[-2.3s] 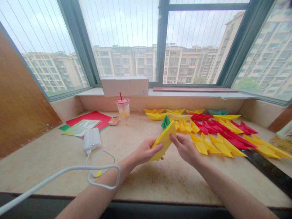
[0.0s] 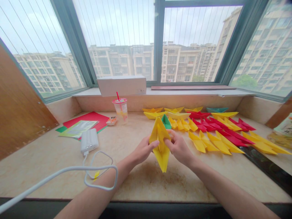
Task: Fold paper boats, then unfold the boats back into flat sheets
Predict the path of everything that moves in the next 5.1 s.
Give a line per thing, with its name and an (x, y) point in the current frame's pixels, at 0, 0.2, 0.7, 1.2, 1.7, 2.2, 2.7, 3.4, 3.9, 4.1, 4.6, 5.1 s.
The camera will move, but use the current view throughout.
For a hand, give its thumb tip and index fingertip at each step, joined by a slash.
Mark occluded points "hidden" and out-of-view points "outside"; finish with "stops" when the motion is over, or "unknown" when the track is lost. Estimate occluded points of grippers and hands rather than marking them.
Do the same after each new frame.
bright yellow paper boat: (161, 144) (155, 139) (151, 130) (154, 131) (148, 131) (151, 129) (153, 126) (152, 124) (150, 125) (150, 125) (153, 124) (153, 122)
left hand: (160, 142)/(163, 142) (157, 136)/(158, 136) (152, 130)/(142, 122) (152, 137)/(155, 133) (156, 139)/(154, 144) (158, 143)/(155, 146) (154, 139)/(154, 139) (151, 135)/(153, 129) (151, 136)/(150, 133) (150, 135)/(150, 135) (149, 134)/(151, 134) (150, 134)/(152, 132)
right hand: (164, 139)/(161, 132) (162, 142)/(162, 128) (155, 154)/(155, 148) (156, 145)/(155, 144) (156, 149)/(153, 142) (157, 143)/(156, 140) (161, 140)/(156, 136) (161, 141)/(155, 138) (166, 136)/(163, 129) (168, 135)/(168, 127) (169, 134)/(165, 130) (169, 133)/(166, 126)

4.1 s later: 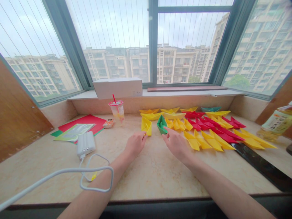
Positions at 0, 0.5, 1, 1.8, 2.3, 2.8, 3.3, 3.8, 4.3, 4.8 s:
left hand: (146, 136)/(146, 136) (146, 135)/(148, 135) (146, 135)/(149, 133) (148, 134)/(145, 142) (146, 137)/(144, 146) (151, 143)/(146, 150) (150, 142)/(146, 150) (154, 143)/(150, 151) (159, 153)/(154, 156) (160, 157)/(155, 160)
right hand: (164, 135)/(164, 127) (165, 135)/(161, 131) (166, 134)/(162, 126) (167, 131)/(162, 127) (171, 129)/(166, 127) (168, 131)/(163, 129) (166, 133)/(161, 131) (166, 135)/(160, 133) (158, 147)/(151, 150) (159, 149)/(154, 153)

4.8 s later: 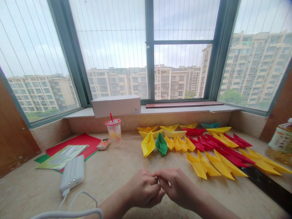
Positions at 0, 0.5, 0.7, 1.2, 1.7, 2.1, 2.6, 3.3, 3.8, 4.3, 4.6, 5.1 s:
golden yellow origami paper: (172, 143) (172, 143) (172, 143) (172, 143) (172, 143) (172, 143) (172, 143) (173, 142) (174, 139) (155, 153) (155, 159) (160, 162)
left hand: (162, 192)/(156, 197) (164, 194)/(156, 200) (164, 193)/(155, 199) (164, 191)/(155, 199) (165, 192)/(155, 199) (167, 197)/(157, 203) (167, 197)/(157, 202) (167, 193)/(157, 200) (167, 194)/(157, 201) (149, 157)/(152, 147) (153, 156)/(156, 155) (154, 157)/(156, 160)
right hand: (160, 181)/(155, 186) (160, 177)/(153, 179) (163, 171)/(156, 170) (180, 153)/(178, 152) (171, 161)/(167, 150) (170, 163)/(165, 150) (174, 159)/(170, 149) (173, 153)/(170, 149) (173, 150)/(169, 143) (161, 181)/(148, 174) (163, 180)/(152, 178) (169, 159)/(167, 158)

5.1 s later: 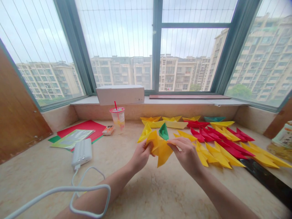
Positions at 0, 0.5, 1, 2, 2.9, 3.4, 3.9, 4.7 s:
golden yellow origami paper: (161, 147) (161, 141) (159, 138) (160, 155) (161, 165) (162, 171) stops
golden yellow origami paper: (184, 136) (184, 136) (184, 136) (184, 136) (181, 133) (162, 141) (163, 150) (161, 149)
left hand: (156, 143)/(157, 145) (154, 140)/(154, 144) (154, 139)/(154, 142) (153, 141)/(152, 141) unknown
right hand: (169, 145)/(167, 144) (174, 136)/(173, 133) (168, 142)/(164, 141) (170, 139)/(167, 146) (180, 140)/(179, 142) (170, 144)/(169, 141) (170, 142)/(167, 138) (170, 141)/(168, 138)

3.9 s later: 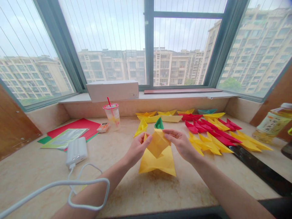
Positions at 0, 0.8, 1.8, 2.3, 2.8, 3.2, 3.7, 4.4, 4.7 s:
golden yellow origami paper: (158, 162) (158, 162) (158, 162) (158, 162) (158, 162) hidden hidden (158, 173) (158, 173)
golden yellow origami paper: (158, 143) (156, 143) (159, 142) (154, 134) (158, 155) (161, 164) (162, 160) (160, 162) (157, 163)
golden yellow origami paper: (198, 144) (198, 144) (198, 144) (198, 144) (198, 144) (198, 144) (198, 144) (197, 140) (180, 128)
left hand: (152, 137)/(151, 141) (146, 130)/(143, 128) (154, 139)/(150, 131) (148, 134)/(137, 124) (147, 136)/(146, 127) (158, 158)/(159, 157) (159, 169)/(165, 162) (159, 159)/(159, 157) (156, 149)/(159, 143)
right hand: (165, 136)/(162, 132) (165, 134)/(163, 132) (168, 131)/(170, 121) (163, 141)/(166, 123) (163, 145)/(160, 142) (167, 150)/(164, 152) (172, 141)/(170, 142) (191, 140)/(187, 141) (182, 128)/(178, 123)

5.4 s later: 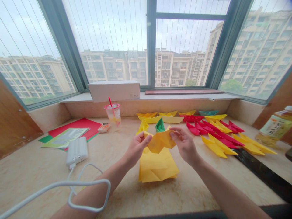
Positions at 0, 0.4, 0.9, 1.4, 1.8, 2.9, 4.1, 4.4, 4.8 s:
golden yellow origami paper: (158, 164) (158, 164) (158, 164) (158, 164) (160, 175) stops
golden yellow origami paper: (160, 141) (156, 135) (153, 140) (157, 155) (160, 163) (161, 163) (158, 168) stops
red origami paper: (197, 128) (197, 128) (197, 128) (197, 128) (197, 128) (196, 128) (159, 136) (161, 144) (160, 155)
left hand: (152, 137)/(153, 138) (147, 132)/(147, 130) (144, 129)/(142, 129) (144, 135)/(141, 127) (164, 165)/(165, 162) (161, 157)/(162, 158) (146, 132)/(148, 127) (150, 137)/(147, 125) (144, 135)/(142, 121)
right hand: (171, 133)/(169, 130) (172, 131)/(173, 124) (166, 140)/(164, 127) (170, 149)/(166, 147) (172, 140)/(170, 141) (190, 134)/(188, 135) (172, 132)/(171, 123) (172, 131)/(166, 130) (165, 143)/(163, 143)

